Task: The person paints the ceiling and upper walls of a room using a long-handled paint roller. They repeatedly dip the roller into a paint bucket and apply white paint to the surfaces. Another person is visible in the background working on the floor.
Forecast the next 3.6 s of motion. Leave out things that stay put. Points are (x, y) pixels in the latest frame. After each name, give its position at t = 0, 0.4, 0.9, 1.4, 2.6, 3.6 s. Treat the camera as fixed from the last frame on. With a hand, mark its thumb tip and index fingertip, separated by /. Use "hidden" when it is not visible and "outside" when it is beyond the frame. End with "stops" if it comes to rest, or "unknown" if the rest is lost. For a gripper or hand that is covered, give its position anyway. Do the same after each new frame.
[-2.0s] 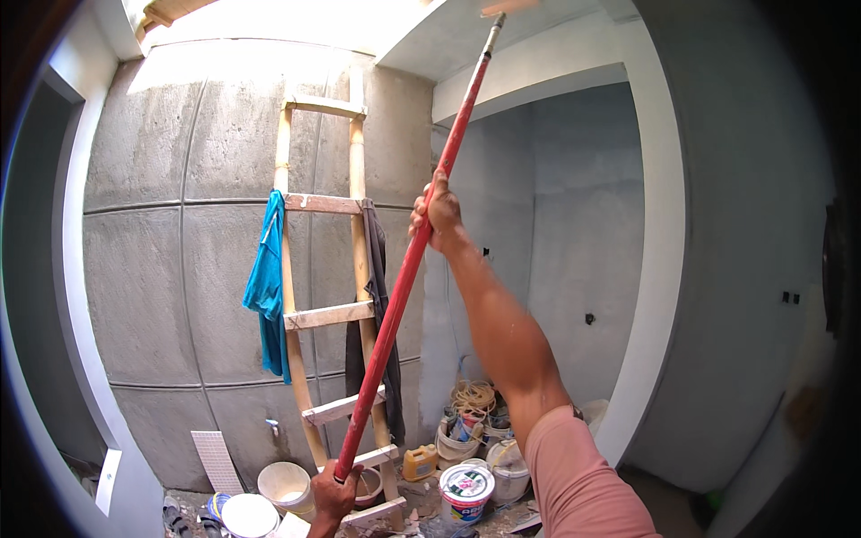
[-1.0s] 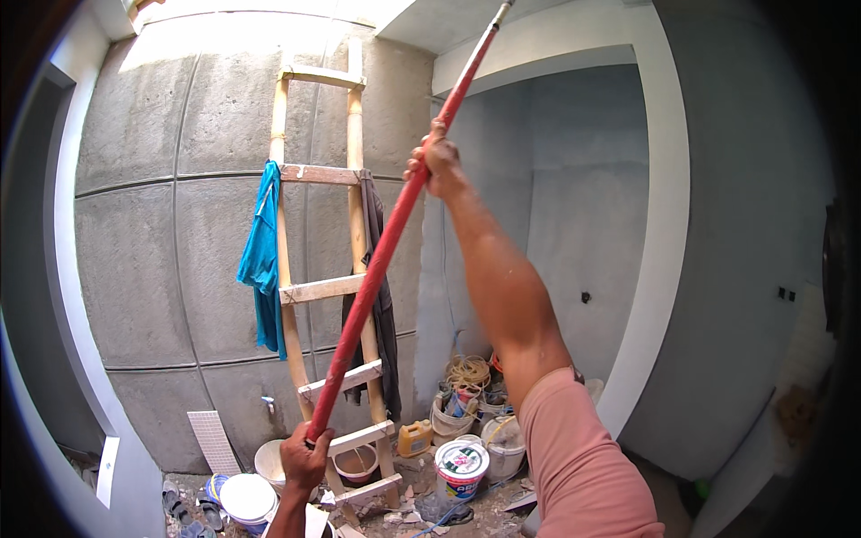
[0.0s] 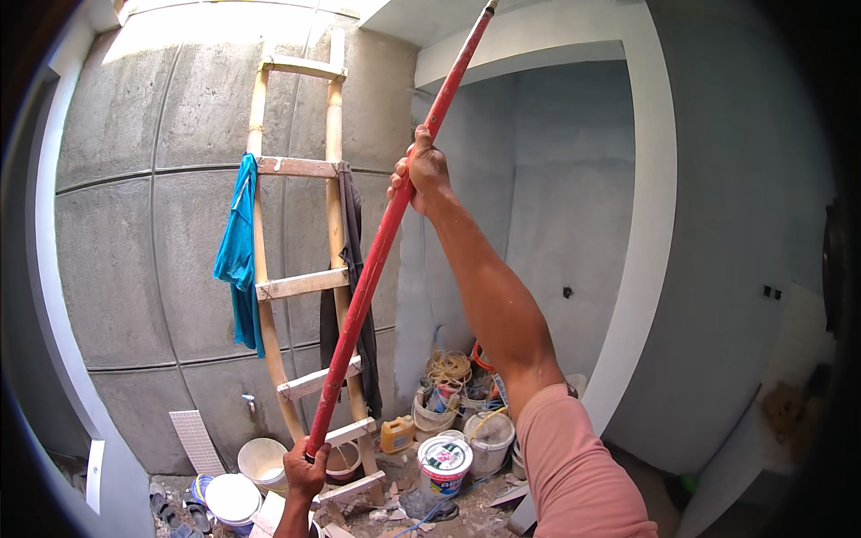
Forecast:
paint roller with long red pole: (404, 192) (449, 189) (387, 199) (507, 276) (676, 459) outside
left hand: (330, 445)/(322, 444) (362, 431)/(352, 428) (328, 476)/(318, 475) outside outside outside
right hand: (429, 124)/(415, 151) (471, 118)/(458, 142) (395, 151)/(384, 181) (482, 341)/(489, 343) (631, 517)/(644, 503) unknown

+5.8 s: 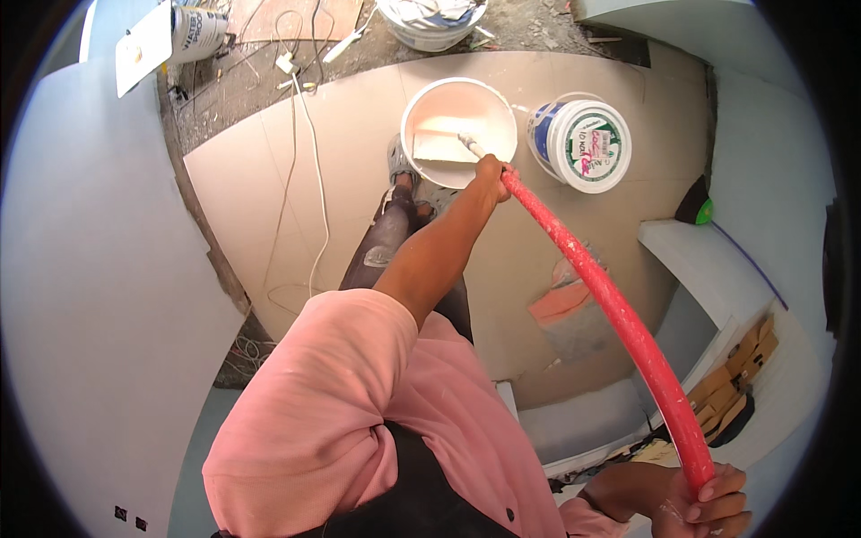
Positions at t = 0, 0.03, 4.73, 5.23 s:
paint roller with long red pole: (572, 249) (569, 244) (606, 213) (633, 314)
left hand: (495, 160)/(501, 161) (494, 159)/(500, 160) (497, 133)/(499, 142) (545, 191)/(547, 214)

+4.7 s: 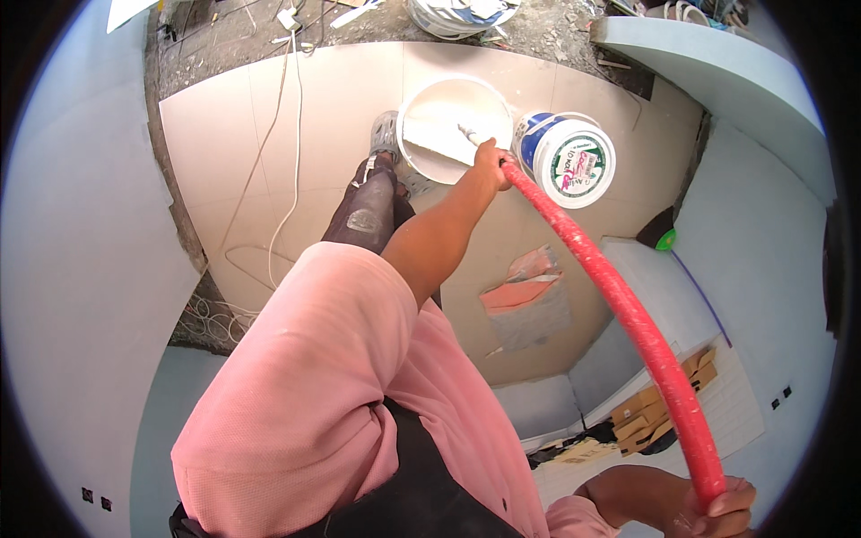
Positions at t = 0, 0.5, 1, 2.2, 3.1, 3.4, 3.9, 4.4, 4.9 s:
paint roller with long red pole: (581, 245) (588, 341) (670, 384) hidden hidden hidden hidden hidden hidden
left hand: (498, 145)/(499, 156) (535, 217)/(534, 240) (562, 217)/(575, 248) unknown

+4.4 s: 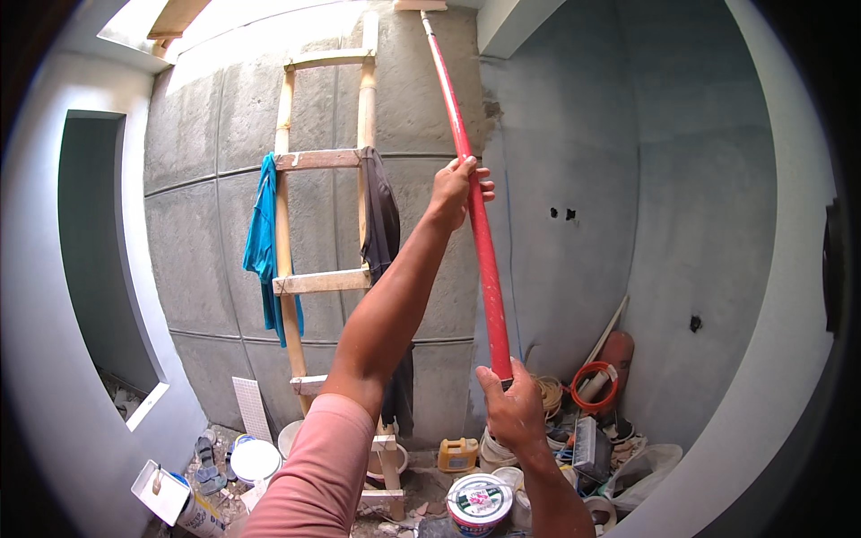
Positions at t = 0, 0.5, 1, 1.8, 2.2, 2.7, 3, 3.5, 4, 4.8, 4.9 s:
paint roller with long red pole: (472, 182) (489, 182) (577, 208) (639, 248) (579, 242) (493, 204) (475, 188) (458, 180) (471, 184) (527, 206) (528, 206)
left hand: (472, 156)/(477, 161) (487, 156)/(492, 163) (572, 172)/(570, 180) (708, 463)/(674, 346) (636, 350)/(600, 279) (510, 221)/(508, 210) (481, 190)/(487, 192) (463, 162)/(465, 163) (481, 180)/(481, 181) (570, 292)/(551, 263) (582, 313)/(560, 277)
right hand: (484, 370)/(491, 374) (502, 421)/(507, 421) outside outside outside (492, 525)/(495, 513) (482, 463)/(486, 463) (469, 377)/(475, 386) (487, 407)/(491, 412) (512, 531)/(514, 522) (510, 536)/(509, 531)

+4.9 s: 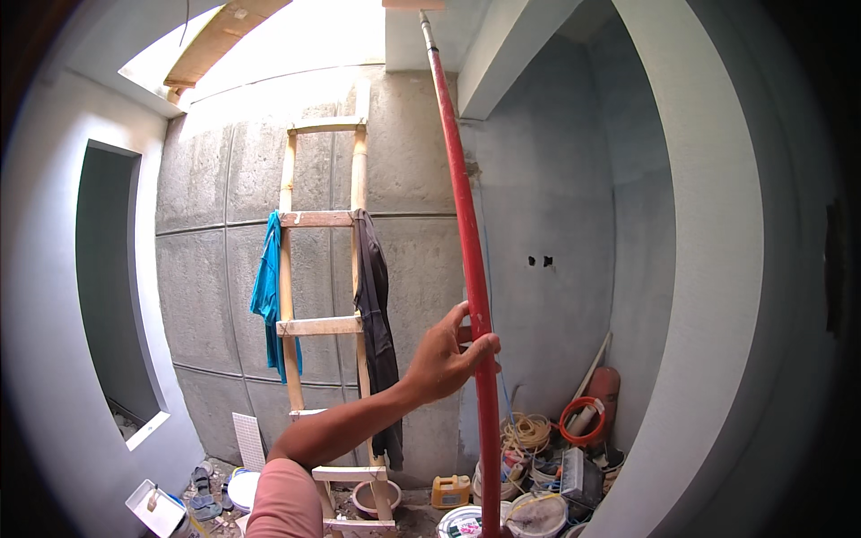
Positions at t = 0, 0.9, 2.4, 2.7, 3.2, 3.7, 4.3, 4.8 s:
paint roller with long red pole: (472, 262) (480, 272) (518, 302) (503, 282) (476, 257) (464, 241) (501, 259) (553, 278)
left hand: (500, 337)/(491, 313) (501, 373)/(493, 341) (544, 407)/(542, 372) (524, 352)/(526, 334) (483, 274)/(488, 276) (466, 230)/(468, 233) (509, 270)/(510, 271) (581, 359)/(577, 336)
right hand: outside/(480, 536) outside outside outside (488, 469)/(486, 471) (478, 387)/(481, 397) (513, 466)/(514, 468) outside

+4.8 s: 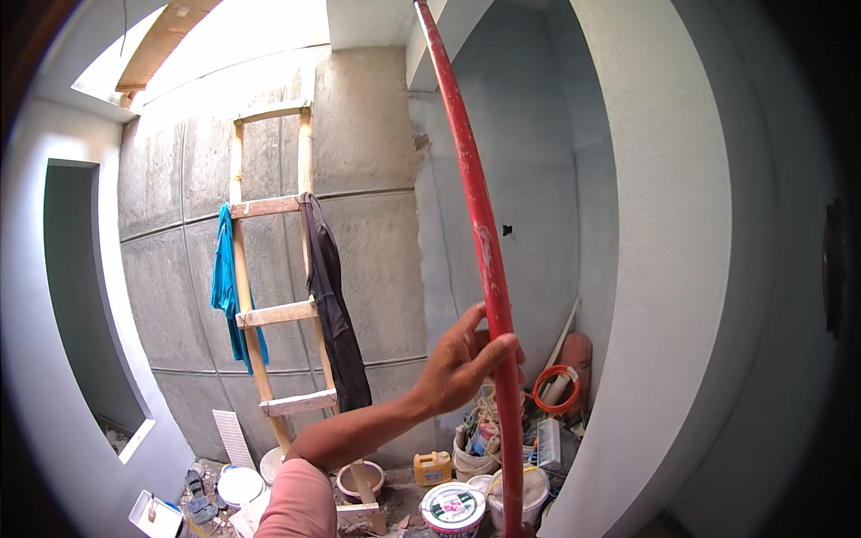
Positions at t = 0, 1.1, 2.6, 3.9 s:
paint roller with long red pole: (488, 249) (469, 247) (421, 220) (452, 236)
left hand: (510, 339)/(511, 312) (486, 316)/(491, 291) (425, 206)/(426, 212) (465, 267)/(468, 251)
right hand: (500, 536)/(507, 529) (489, 518)/(499, 511) (445, 367)/(456, 374) (471, 466)/(487, 456)

